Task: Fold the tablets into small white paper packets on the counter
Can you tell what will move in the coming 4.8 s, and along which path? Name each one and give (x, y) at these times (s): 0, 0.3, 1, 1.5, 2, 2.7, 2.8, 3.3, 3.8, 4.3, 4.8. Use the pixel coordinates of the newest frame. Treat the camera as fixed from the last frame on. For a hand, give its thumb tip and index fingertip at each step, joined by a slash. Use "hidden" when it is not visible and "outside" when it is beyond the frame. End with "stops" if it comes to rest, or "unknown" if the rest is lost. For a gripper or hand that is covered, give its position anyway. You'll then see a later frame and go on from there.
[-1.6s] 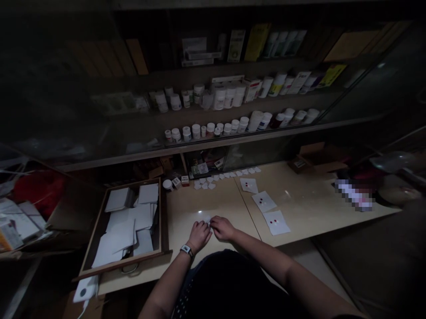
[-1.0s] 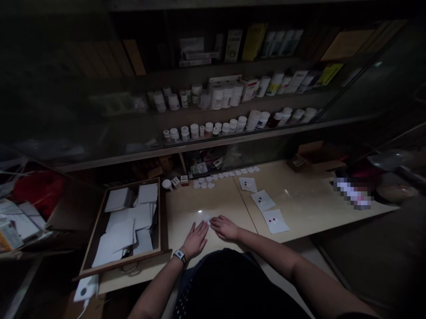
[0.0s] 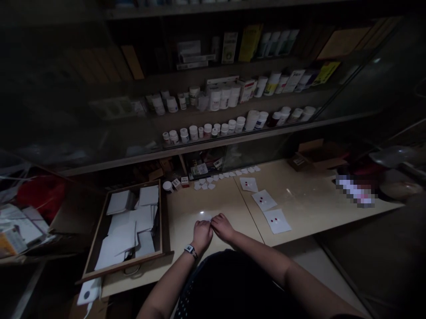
small folded white paper packet: (210, 222) (210, 221) (208, 215) (209, 216) (209, 217) (211, 214) stops
left hand: (209, 228)/(211, 228) (207, 226)/(211, 221) (206, 220)/(205, 211) (208, 219)/(209, 214) (209, 220)/(210, 215) (216, 217)/(209, 209) (216, 217)/(209, 209) (215, 217)/(209, 211) (215, 217)/(211, 212) (213, 219)/(213, 218) (213, 218)/(213, 216)
right hand: (211, 227)/(211, 227) (210, 223)/(210, 225) (212, 218)/(211, 221) (212, 218)/(212, 219) (212, 219)/(213, 220) (215, 217)/(213, 216) (215, 217)/(214, 216) (213, 217)/(213, 216) stops

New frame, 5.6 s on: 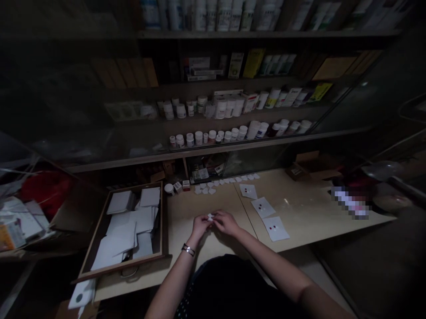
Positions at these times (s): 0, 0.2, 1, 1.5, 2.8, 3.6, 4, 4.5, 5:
small folded white paper packet: (210, 217) (211, 217) (211, 216) (212, 213) (212, 218) (213, 221) (213, 220) (217, 214) (225, 201)
left hand: (216, 222)/(211, 222) (216, 221)/(211, 219) (214, 217)/(210, 220) (211, 212)/(206, 212) (211, 214)/(207, 219) (211, 215)/(211, 220) (213, 215)/(212, 224) (220, 214)/(215, 217) unknown
right hand: (214, 222)/(211, 222) (215, 221)/(212, 223) (212, 219)/(213, 221) (211, 214)/(214, 202) (211, 218)/(211, 210) (210, 214)/(212, 219) (212, 212)/(214, 220) (218, 211)/(219, 215) (225, 204)/(225, 205)

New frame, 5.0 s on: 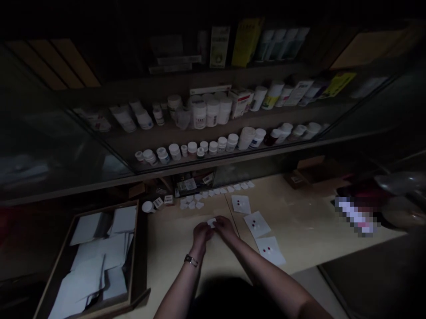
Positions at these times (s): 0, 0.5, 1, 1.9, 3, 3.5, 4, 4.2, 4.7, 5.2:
small folded white paper packet: (212, 222) (209, 201) stops
white paper square with tablets: (241, 204) (241, 204) (241, 204) (198, 246) (192, 254) (193, 255) (195, 251) (195, 251) (195, 248) (194, 245)
right hand: (212, 223)/(213, 222) (211, 202)/(212, 200) (237, 213)/(237, 206) (202, 260)/(202, 259) (196, 264)/(191, 258) (200, 259)/(197, 256) (205, 258)/(203, 258) (205, 258)/(202, 256) (202, 256)/(203, 255) (202, 246)/(202, 248)

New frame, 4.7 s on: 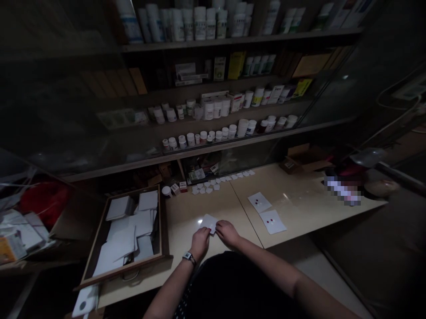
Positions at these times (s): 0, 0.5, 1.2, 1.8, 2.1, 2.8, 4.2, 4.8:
left hand: (207, 234)/(211, 233) (204, 224)/(207, 226) (214, 240)/(212, 224) (213, 236)/(213, 226) (213, 236)/(214, 237) (214, 238)/(214, 239) (206, 225)/(203, 217) (208, 225)/(206, 216)
right hand: (216, 231)/(216, 232) (215, 223)/(215, 226) (215, 226)/(212, 223) (218, 233)/(213, 230) (219, 231)/(215, 231) (218, 231)/(214, 230) (215, 223)/(214, 225) (215, 222)/(215, 225)

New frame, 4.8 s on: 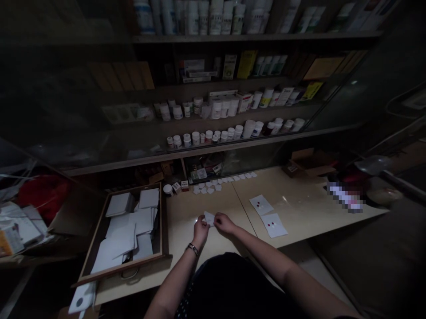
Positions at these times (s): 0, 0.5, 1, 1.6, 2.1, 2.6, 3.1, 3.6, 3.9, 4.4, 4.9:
left hand: (208, 225)/(206, 216) (206, 223)/(204, 215) (205, 220)/(207, 219) (205, 217)/(206, 215) (206, 220)/(208, 220) (205, 219)/(208, 220) (206, 222)/(210, 222) (208, 231)/(211, 226) (207, 233)/(210, 226) (206, 227)/(207, 224) (203, 218)/(206, 220)
right hand: (215, 223)/(215, 225) (215, 222)/(214, 223) (213, 223)/(208, 221) (214, 225)/(208, 220) (217, 225)/(209, 217) (215, 226)/(209, 220) (215, 226)/(211, 223) (216, 227)/(213, 226) (216, 228)/(212, 225) (215, 230)/(207, 226) (216, 230)/(206, 224)

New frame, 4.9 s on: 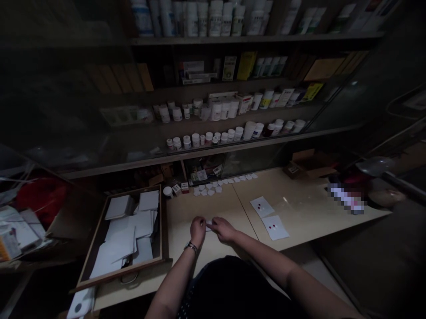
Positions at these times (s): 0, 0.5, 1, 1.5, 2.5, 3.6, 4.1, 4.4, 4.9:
white paper square with tablets: (208, 225) (209, 224) (209, 223) (208, 225) (213, 229) stops
left hand: (203, 220)/(206, 222) (204, 220)/(207, 222) (205, 220)/(207, 220) (205, 221)/(208, 222) (210, 239)/(214, 230) (212, 240)/(214, 231) stops
right hand: (217, 233)/(207, 227) (210, 226)/(206, 221) (211, 226)/(207, 221) (210, 224)/(208, 223) (214, 225)/(211, 224) (218, 230)/(214, 222) (217, 221)/(214, 223) (216, 225)/(213, 223) (216, 225)/(216, 227)

